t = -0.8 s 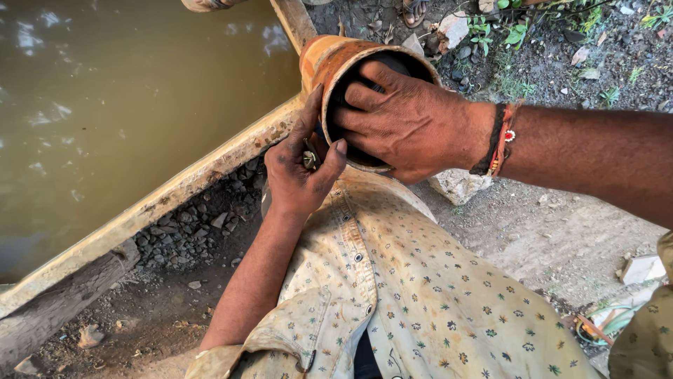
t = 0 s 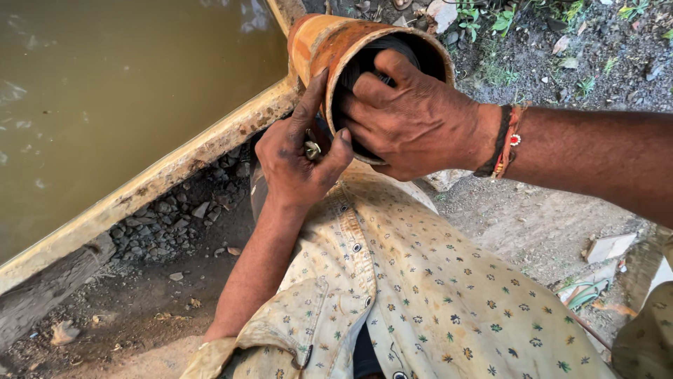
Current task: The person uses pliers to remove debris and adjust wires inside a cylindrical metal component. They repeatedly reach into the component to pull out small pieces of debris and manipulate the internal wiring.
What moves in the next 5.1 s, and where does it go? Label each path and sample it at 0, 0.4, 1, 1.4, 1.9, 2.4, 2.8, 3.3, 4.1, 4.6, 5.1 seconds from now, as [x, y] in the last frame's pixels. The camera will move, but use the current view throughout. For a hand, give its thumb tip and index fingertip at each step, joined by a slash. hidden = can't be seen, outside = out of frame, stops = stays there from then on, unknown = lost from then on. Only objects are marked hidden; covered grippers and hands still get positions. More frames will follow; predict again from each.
left hand: [343, 134]/[319, 73] [340, 137]/[318, 77] [333, 130]/[307, 69] [338, 134]/[314, 74] [341, 140]/[316, 78] [341, 143]/[318, 84] [335, 145]/[312, 88] [335, 147]/[307, 90] [334, 152]/[307, 91] [336, 138]/[309, 77] [321, 141]/[288, 70]
right hand: [367, 144]/[359, 112] [365, 151]/[362, 116] [383, 139]/[346, 98] [381, 153]/[359, 104] [396, 157]/[351, 116] [374, 158]/[359, 126] [374, 163]/[365, 127] [371, 181]/[343, 133] [373, 166]/[358, 135] [364, 165]/[361, 130] [398, 159]/[404, 118]

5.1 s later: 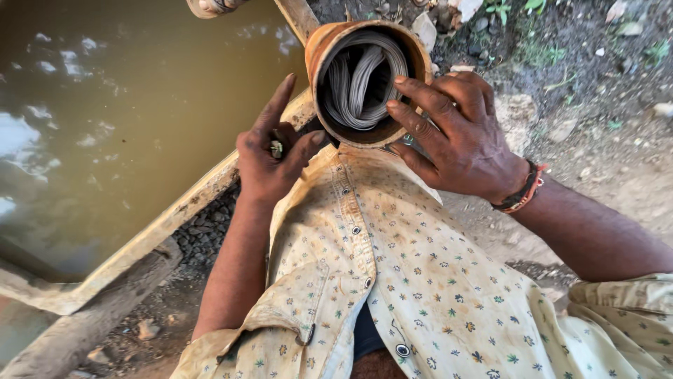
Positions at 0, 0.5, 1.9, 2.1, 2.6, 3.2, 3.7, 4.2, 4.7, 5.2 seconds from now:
bunch of pliers with teal and orange handles: hidden hidden [234, 81] [233, 72] [238, 78] [242, 88] [241, 82] [240, 87] [229, 164] [238, 179]
left hand: [325, 136]/[289, 77] [318, 140]/[295, 84] [329, 136]/[349, 88] [327, 130]/[352, 90] [331, 128]/[345, 96] [340, 138]/[338, 105] [339, 134]/[337, 106] [336, 133]/[338, 104] [229, 119]/[234, 102] [183, 140]/[204, 134]
right hand: [399, 146]/[395, 104] [379, 150]/[399, 92] [373, 116]/[369, 60] [367, 119]/[359, 68] [422, 94]/[417, 82] [403, 107]/[391, 88] [386, 84]/[381, 37] [378, 81]/[375, 44] [424, 101]/[403, 76] [310, 209]/[281, 193]

